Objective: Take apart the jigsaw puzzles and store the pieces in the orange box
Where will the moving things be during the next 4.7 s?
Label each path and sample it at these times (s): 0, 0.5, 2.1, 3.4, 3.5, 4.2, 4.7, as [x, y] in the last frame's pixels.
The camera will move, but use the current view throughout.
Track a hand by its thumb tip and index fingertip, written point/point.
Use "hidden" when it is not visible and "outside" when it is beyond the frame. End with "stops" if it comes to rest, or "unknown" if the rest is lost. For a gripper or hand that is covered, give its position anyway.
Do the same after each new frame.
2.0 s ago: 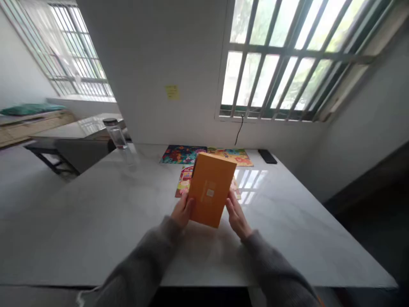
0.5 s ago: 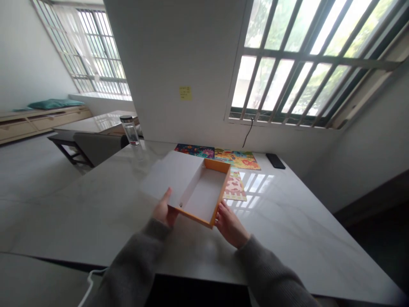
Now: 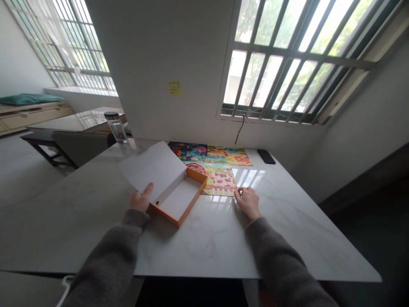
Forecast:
orange box with hinged lid: [182, 188] [178, 190] [152, 196] [131, 189] stops
farm jigsaw puzzle with red barn: [215, 180] [215, 180] [215, 180] [215, 180] [215, 180] [205, 177] [211, 197]
stack of loose puzzle pieces: hidden [232, 190] [224, 186] [187, 196] [182, 198] [181, 198] [181, 193]
right hand: [237, 191]/[239, 192] [234, 190]/[235, 186] [228, 184]/[230, 186] [211, 187]/[210, 186] [223, 175]/[220, 175] [221, 170]/[223, 165] [234, 201]/[239, 195]

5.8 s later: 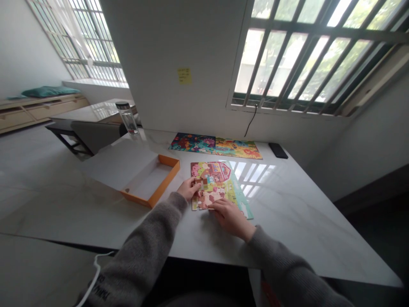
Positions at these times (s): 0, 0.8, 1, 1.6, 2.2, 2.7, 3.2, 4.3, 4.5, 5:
stack of loose puzzle pieces: [199, 183] [205, 184] [205, 186] [204, 184] [206, 186] [213, 190] [208, 188] stops
left hand: [205, 184]/[202, 184] [207, 185]/[206, 183] [207, 185]/[207, 184] [206, 184]/[205, 179] [208, 186]/[208, 181] [213, 194]/[215, 184] [208, 193]/[207, 184] [210, 193]/[210, 184] [211, 190]/[210, 182] [209, 193]/[212, 188]
right hand: [214, 211]/[206, 209] [219, 186]/[218, 173] [215, 191]/[211, 182] [227, 222]/[221, 212] [218, 212]/[214, 207] [212, 191]/[210, 184] [236, 219]/[229, 207] [228, 193]/[220, 184] [214, 196]/[208, 178] [219, 192]/[213, 176]

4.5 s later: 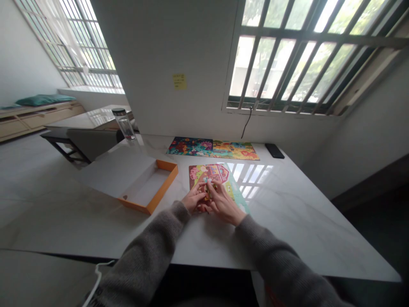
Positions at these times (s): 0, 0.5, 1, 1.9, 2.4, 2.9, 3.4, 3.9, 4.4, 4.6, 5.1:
stack of loose puzzle pieces: [206, 194] [207, 192] [207, 192] [207, 193] [206, 192] [206, 193] [206, 190] [207, 191] [202, 192] [200, 193] [182, 183]
left hand: [209, 193]/[208, 185] [207, 196]/[210, 191] [205, 196]/[209, 190] [211, 194]/[208, 191] [210, 192]/[208, 187] [210, 194]/[209, 188] [210, 192]/[208, 184] [204, 189]/[206, 184] [196, 197]/[200, 185] [195, 197]/[198, 188] [184, 188]/[182, 181]
right hand: [213, 199]/[206, 181] [217, 194]/[211, 179] [216, 194]/[208, 183] [214, 191]/[214, 186] [245, 220]/[241, 210] [243, 210]/[234, 202] [218, 196]/[215, 176] [210, 193]/[207, 186] [207, 193]/[203, 187] [206, 193]/[200, 187] [200, 201]/[197, 197]

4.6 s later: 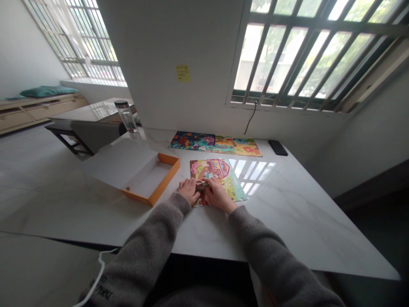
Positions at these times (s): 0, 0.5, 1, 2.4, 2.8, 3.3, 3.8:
stack of loose puzzle pieces: [201, 187] [184, 177] [190, 181] [200, 179] stops
left hand: [197, 191]/[200, 183] [186, 181]/[184, 175] [190, 183]/[189, 177] [201, 185]/[198, 176] [200, 184]/[202, 176] stops
right hand: [207, 188]/[202, 182] [202, 195]/[199, 191] [194, 199]/[189, 193] [208, 184]/[205, 175] [209, 183]/[206, 170] [217, 185]/[212, 181] [205, 202]/[206, 195]

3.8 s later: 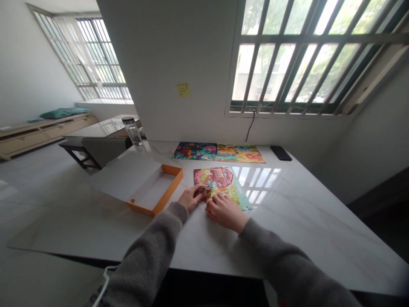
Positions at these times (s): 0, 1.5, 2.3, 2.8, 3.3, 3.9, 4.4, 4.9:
right hand: [209, 212]/[209, 205] [222, 192]/[222, 193] [219, 192]/[219, 188] [215, 191]/[211, 189] [210, 192]/[204, 186] [225, 218]/[220, 210] [229, 205]/[219, 198] [227, 189]/[228, 191]

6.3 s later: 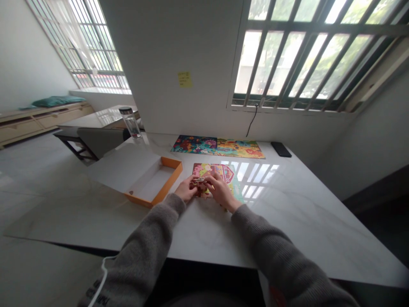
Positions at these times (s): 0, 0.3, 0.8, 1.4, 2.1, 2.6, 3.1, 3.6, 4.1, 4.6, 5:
right hand: [207, 184]/[204, 183] [206, 186]/[204, 182] [226, 209]/[223, 198] [226, 202]/[222, 192] [223, 194]/[219, 189] [226, 208]/[223, 203] [228, 206]/[224, 205] [228, 200]/[224, 199] [224, 191]/[219, 190] [214, 188]/[214, 183] [210, 185]/[207, 182]

